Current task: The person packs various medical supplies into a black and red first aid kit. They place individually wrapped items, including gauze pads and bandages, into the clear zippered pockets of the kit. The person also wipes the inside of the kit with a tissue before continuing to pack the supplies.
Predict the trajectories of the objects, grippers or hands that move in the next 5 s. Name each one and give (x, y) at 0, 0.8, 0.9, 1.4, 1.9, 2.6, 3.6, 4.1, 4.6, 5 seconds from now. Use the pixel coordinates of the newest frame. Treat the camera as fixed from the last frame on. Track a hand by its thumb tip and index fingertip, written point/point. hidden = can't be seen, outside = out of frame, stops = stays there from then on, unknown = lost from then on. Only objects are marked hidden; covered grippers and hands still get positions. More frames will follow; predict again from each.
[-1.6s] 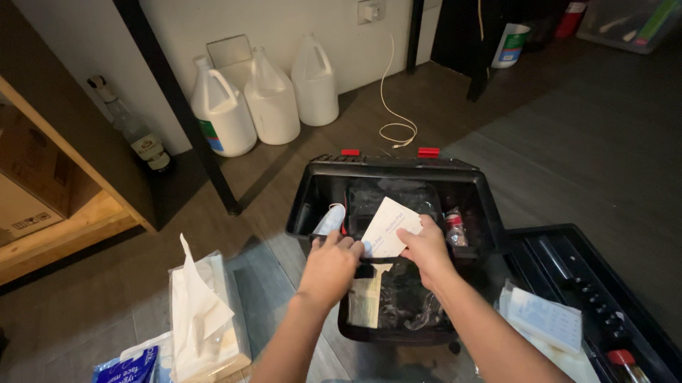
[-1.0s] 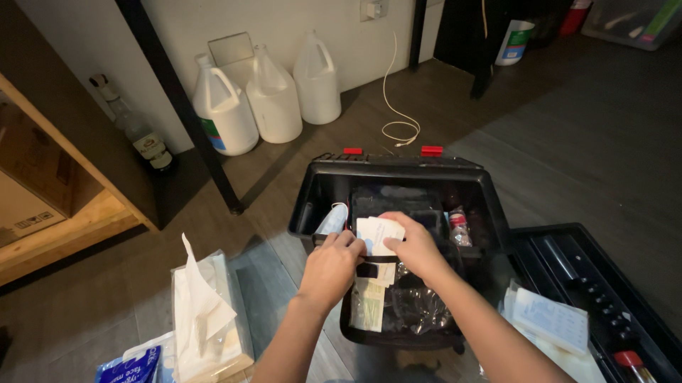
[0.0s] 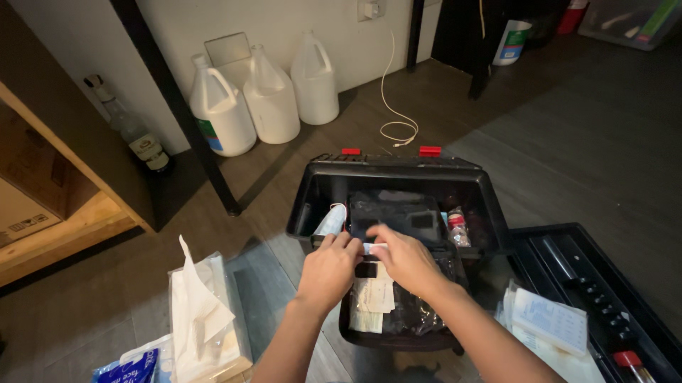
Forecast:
small flat white gauze packet: (374, 282) (373, 300) stops
thick white gauze pack in clear wrap: (549, 320) (549, 320) (549, 320) (549, 320) (549, 320) (531, 317) (443, 221) (391, 227) (414, 232) (406, 267)
left hand: (357, 258)/(355, 256) (356, 260)/(356, 260) (356, 262)/(356, 262) (361, 278)/(366, 260) (378, 284)/(369, 263) (374, 275)/(372, 259) (370, 275)/(368, 263) (355, 277)/(366, 270) (356, 274)/(369, 264) (359, 277)/(370, 271)
right hand: (374, 249)/(372, 236) (381, 272)/(376, 263) (381, 273)/(378, 263) (386, 256)/(388, 249) (513, 291)/(513, 251) (515, 338)/(524, 284) (441, 199)/(456, 187) (411, 212)/(416, 211) (426, 208)/(406, 205) (416, 211)/(415, 214)

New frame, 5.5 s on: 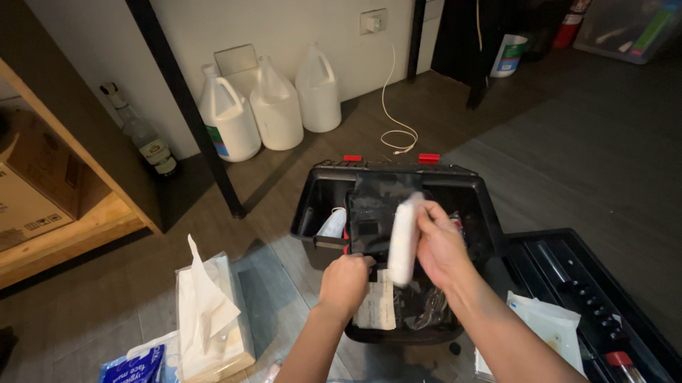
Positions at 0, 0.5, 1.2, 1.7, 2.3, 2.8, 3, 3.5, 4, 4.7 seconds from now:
black and red first aid pouch: (389, 263) (398, 272) (397, 264) (398, 266) (395, 263) (394, 254) (394, 249) (396, 260) (396, 259) (394, 252)
thick white gauze pack in clear wrap: (404, 240) (401, 237) (388, 220) (384, 235) (371, 257) (377, 268) (375, 262) (378, 273) (381, 269) (383, 268)
right hand: (421, 207)/(415, 208) (421, 210)/(421, 210) (412, 213)/(418, 208) (406, 223)/(399, 213) (387, 255)/(380, 253) (394, 269)/(371, 267) (385, 259)/(381, 260) (376, 281)/(384, 271) (400, 299)/(409, 280) (408, 289)/(398, 280)

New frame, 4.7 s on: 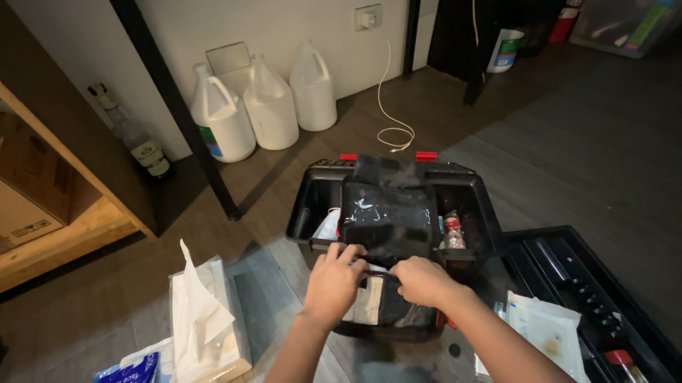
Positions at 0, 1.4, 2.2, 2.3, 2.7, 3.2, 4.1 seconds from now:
black and red first aid pouch: (389, 253) (393, 264) (393, 261) (392, 263) (394, 262) (398, 278) (393, 279)
yellow-stained gauze packet: (545, 333) (542, 337) (535, 328) (532, 313) (483, 243) (411, 242) (405, 240)
left hand: (365, 277)/(364, 270) (365, 263)/(366, 257) (358, 267)/(369, 256) (365, 265)/(366, 259) (365, 264)/(368, 257) stops
right hand: (404, 290)/(394, 280) (544, 342)/(542, 317) (535, 309)/(540, 308) (537, 287)/(541, 281) (499, 215)/(499, 210) (438, 226)/(422, 218) (434, 231)/(415, 214)

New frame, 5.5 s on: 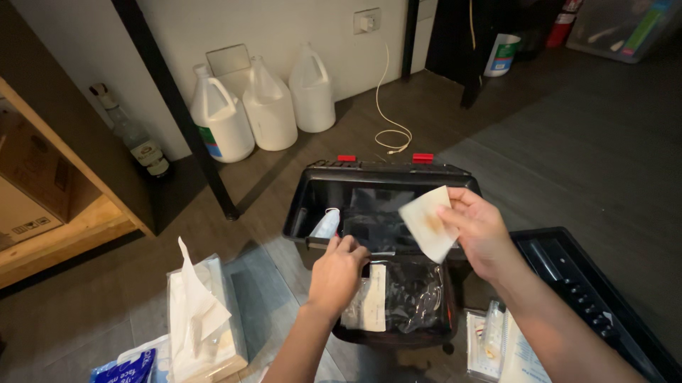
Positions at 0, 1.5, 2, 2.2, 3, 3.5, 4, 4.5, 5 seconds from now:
yellow-stained gauze packet: (430, 223) (375, 240) (372, 238) (366, 243) (366, 262) (365, 273) (370, 298) stops
right hand: (441, 208)/(436, 195) (398, 238)/(384, 231) (394, 229)/(377, 225) (385, 247)/(371, 235) (380, 240)/(372, 231) (373, 243)/(370, 237) (375, 259)/(373, 255) (398, 260)/(380, 258) (474, 268)/(472, 263)

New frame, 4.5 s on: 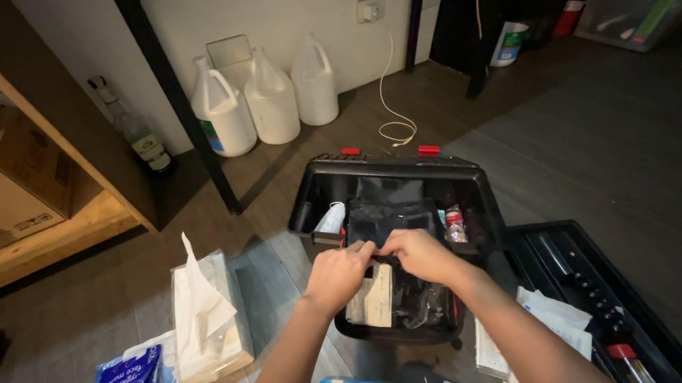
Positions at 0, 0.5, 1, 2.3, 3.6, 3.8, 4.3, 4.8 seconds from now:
large blue-printed dressing packet: (561, 339) (561, 339) (548, 350) (554, 323) (415, 228) (411, 236) (406, 235) (400, 249)
left hand: (371, 262)/(366, 257) (362, 262)/(368, 252) (373, 260)/(370, 253) (374, 259)/(368, 254) (367, 275)/(366, 266) (366, 274)/(369, 266) (365, 271)/(368, 264) (365, 286)/(372, 280)
right hand: (401, 254)/(383, 252) (479, 262)/(476, 258) (532, 349)/(524, 306) (534, 273)/(531, 271) (433, 218)/(432, 180) (433, 220)/(419, 188) (429, 222)/(413, 196) (423, 230)/(410, 203)

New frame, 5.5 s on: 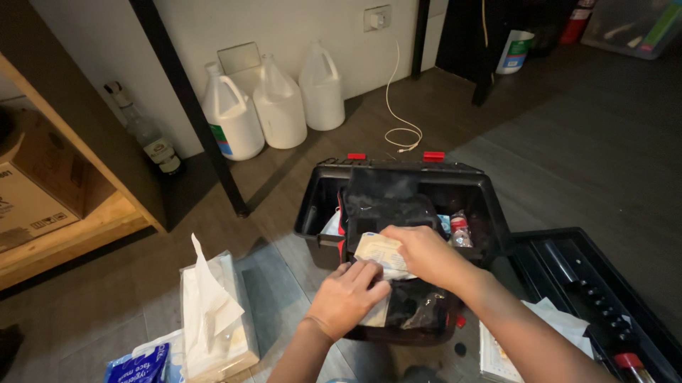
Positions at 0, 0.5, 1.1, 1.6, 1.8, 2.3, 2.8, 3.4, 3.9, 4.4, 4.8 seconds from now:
black and red first aid pouch: (397, 268) (398, 267) (397, 252) (401, 253) (399, 256) (398, 256) (398, 250) (398, 256) (396, 254) (397, 255) (393, 236)
large blue-printed dressing packet: (384, 256) (383, 261) (387, 252) (378, 256) (382, 261) (384, 272) (380, 304) (379, 295) (372, 286) (372, 292) (370, 284)
left hand: (375, 294)/(378, 290) (376, 297)/(380, 291) (380, 287)/(383, 282) (372, 287)/(378, 279) (370, 284)/(383, 271) (376, 282)/(392, 263) (382, 286)/(389, 280) (379, 285)/(382, 281) (359, 274)/(368, 268) (345, 246)/(334, 240) (356, 239)/(359, 239)
right hand: (401, 247)/(383, 234) (393, 256)/(381, 249) (399, 247)/(390, 236) (395, 253)/(386, 245) (397, 252)/(390, 243) (398, 257)/(391, 251) (392, 272)/(388, 270) (395, 266)/(389, 262) (384, 278)/(385, 249) (409, 284)/(383, 266) (401, 286)/(392, 274)

